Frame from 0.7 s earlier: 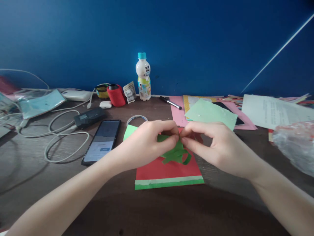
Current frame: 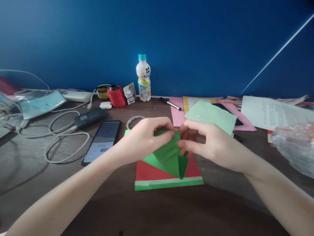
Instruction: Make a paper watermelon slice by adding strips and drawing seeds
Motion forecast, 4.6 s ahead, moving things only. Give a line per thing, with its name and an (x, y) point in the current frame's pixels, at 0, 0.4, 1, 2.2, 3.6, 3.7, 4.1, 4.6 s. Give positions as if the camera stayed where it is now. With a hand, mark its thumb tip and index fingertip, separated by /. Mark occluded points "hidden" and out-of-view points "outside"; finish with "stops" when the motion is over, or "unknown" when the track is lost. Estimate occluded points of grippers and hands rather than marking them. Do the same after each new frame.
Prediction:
bright green paper sheet: (164, 155) (158, 154) (163, 159) (160, 158) (158, 159) (158, 159) (155, 159) (155, 162)
thin green paper strip: (185, 157) (181, 157) (184, 168) (183, 156) (184, 157) (183, 158) (181, 151) (179, 151)
left hand: (171, 134)/(172, 140) (165, 126)/(165, 132) (170, 138)/(174, 144) (172, 143)/(168, 147) (172, 146)/(171, 149) (171, 146)/(169, 149) (170, 146)/(169, 149) (171, 149)/(173, 151)
right hand: (179, 144)/(179, 144) (188, 152)/(191, 158) (183, 140)/(183, 148) (179, 142)/(178, 144) (182, 146)/(179, 149) (181, 146)/(181, 150) (180, 149)/(177, 150) (182, 150)/(179, 152)

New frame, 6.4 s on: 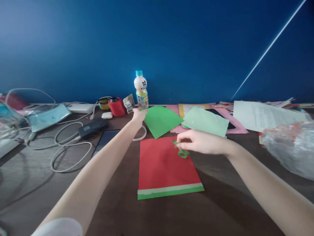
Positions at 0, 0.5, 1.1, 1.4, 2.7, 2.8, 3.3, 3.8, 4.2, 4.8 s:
thin green paper strip: (182, 151) (178, 151) (167, 150) (170, 199) stops
white tape roll: (139, 132) (139, 132) (139, 132) (139, 132) (138, 130) (146, 125) (165, 131) (159, 135) (156, 138) (156, 139)
left hand: (147, 110)/(141, 105) (173, 134)/(170, 137) (145, 147)/(144, 150) (143, 149)/(143, 153) (139, 135)/(141, 135) (142, 131)/(145, 132) (168, 141)/(172, 129) (166, 145)/(167, 135) (163, 149)/(164, 139) (163, 146)/(166, 148)
right hand: (179, 145)/(185, 150) (176, 143)/(176, 143) (188, 150)/(190, 152) (184, 148)/(188, 151) (185, 144)/(179, 141) (182, 137)/(176, 137) (172, 132)/(164, 121) (168, 140)/(165, 135) (166, 144)/(164, 138) (169, 143)/(166, 144)

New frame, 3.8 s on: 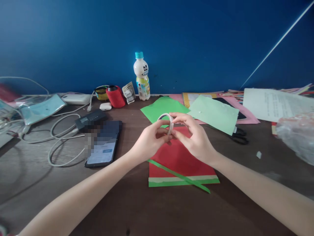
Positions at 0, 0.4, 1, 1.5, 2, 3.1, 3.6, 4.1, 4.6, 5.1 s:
thin green paper strip: (180, 176) (180, 176) (180, 176) (180, 176) (180, 176) (176, 144) (175, 141) (185, 135) stops
white tape roll: (165, 125) (161, 129) (161, 129) (162, 131) (161, 128) (143, 130) stops
left hand: (172, 136)/(173, 126) (168, 140)/(170, 130) (168, 137)/(171, 140) (168, 138)/(172, 142) (160, 134)/(167, 133) (169, 143)/(171, 144) (169, 149)/(168, 152) (166, 150)/(170, 150) stops
right hand: (175, 131)/(172, 125) (173, 136)/(170, 128) (176, 134)/(172, 135) (176, 136)/(173, 140) (176, 136)/(177, 139) (185, 145)/(184, 140) (183, 133)/(182, 132) (168, 145)/(171, 148) (166, 148)/(168, 149) (166, 148)/(167, 149)

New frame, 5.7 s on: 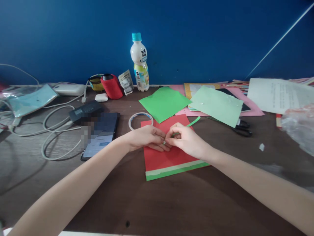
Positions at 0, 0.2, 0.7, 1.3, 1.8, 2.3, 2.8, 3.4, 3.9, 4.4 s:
thin green paper strip: (188, 125) (188, 125) (188, 125) (188, 126) (188, 125) (181, 132) (178, 129) (167, 139) (168, 139) (171, 137)
white tape roll: (141, 122) (141, 122) (141, 122) (141, 122) (141, 122) (141, 122) (141, 122) (141, 122) (144, 121) (161, 111)
left hand: (166, 144)/(171, 143) (166, 144)/(170, 143) (166, 144)/(170, 144) (164, 143)/(170, 143) (167, 146)/(171, 143) (168, 145)/(168, 142) (168, 143)/(168, 146) (155, 142)/(150, 147) (146, 126)/(141, 127) (158, 122)/(158, 121)
right hand: (166, 140)/(168, 142) (166, 141)/(168, 142) (166, 141)/(168, 142) (167, 140)/(169, 141) (167, 140)/(171, 141) (171, 135)/(169, 136) (171, 137)/(169, 136) (179, 136)/(178, 138) (179, 134)/(179, 134) (178, 123)/(171, 115)

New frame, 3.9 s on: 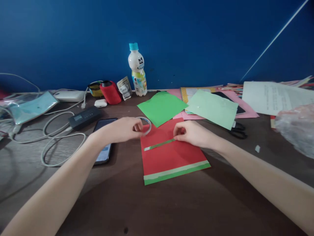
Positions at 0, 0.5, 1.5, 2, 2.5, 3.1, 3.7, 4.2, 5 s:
white tape roll: (142, 126) (158, 116) (158, 120) (157, 126) (156, 127) (140, 122) (135, 124) stops
left hand: (144, 131)/(140, 132) (155, 127)/(155, 126) (164, 131)/(162, 130) (166, 135)/(168, 137) (160, 133)/(158, 140) (146, 125)/(143, 127) (160, 142)/(164, 143) stops
right hand: (176, 137)/(176, 138) (175, 127)/(167, 120) (176, 131)/(169, 123) (173, 129)/(167, 129) (172, 132)/(172, 136) (172, 134)/(176, 136) (172, 136)/(174, 139) stops

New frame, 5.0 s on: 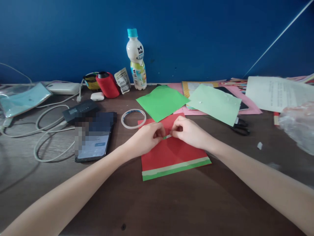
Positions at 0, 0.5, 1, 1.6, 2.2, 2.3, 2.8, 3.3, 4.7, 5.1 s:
white tape roll: (133, 119) (133, 119) (133, 119) (133, 119) (133, 119) (133, 119) (133, 119) (133, 119) (160, 118) (159, 117)
left hand: (158, 138)/(164, 138) (158, 138)/(166, 138) (159, 137)/(167, 139) (159, 138)/(167, 141) (159, 138)/(167, 142) (160, 138)/(167, 142) (160, 138)/(168, 142) (151, 129)/(160, 132) (175, 129)/(170, 120) (175, 128)/(169, 118)
right hand: (173, 132)/(175, 136) (174, 132)/(176, 136) (174, 133)/(175, 136) (173, 133)/(174, 135) (172, 132)/(175, 135) (172, 132)/(175, 135) (171, 132)/(176, 129) (174, 128)/(177, 129) (172, 124)/(167, 119) (173, 125)/(172, 122)

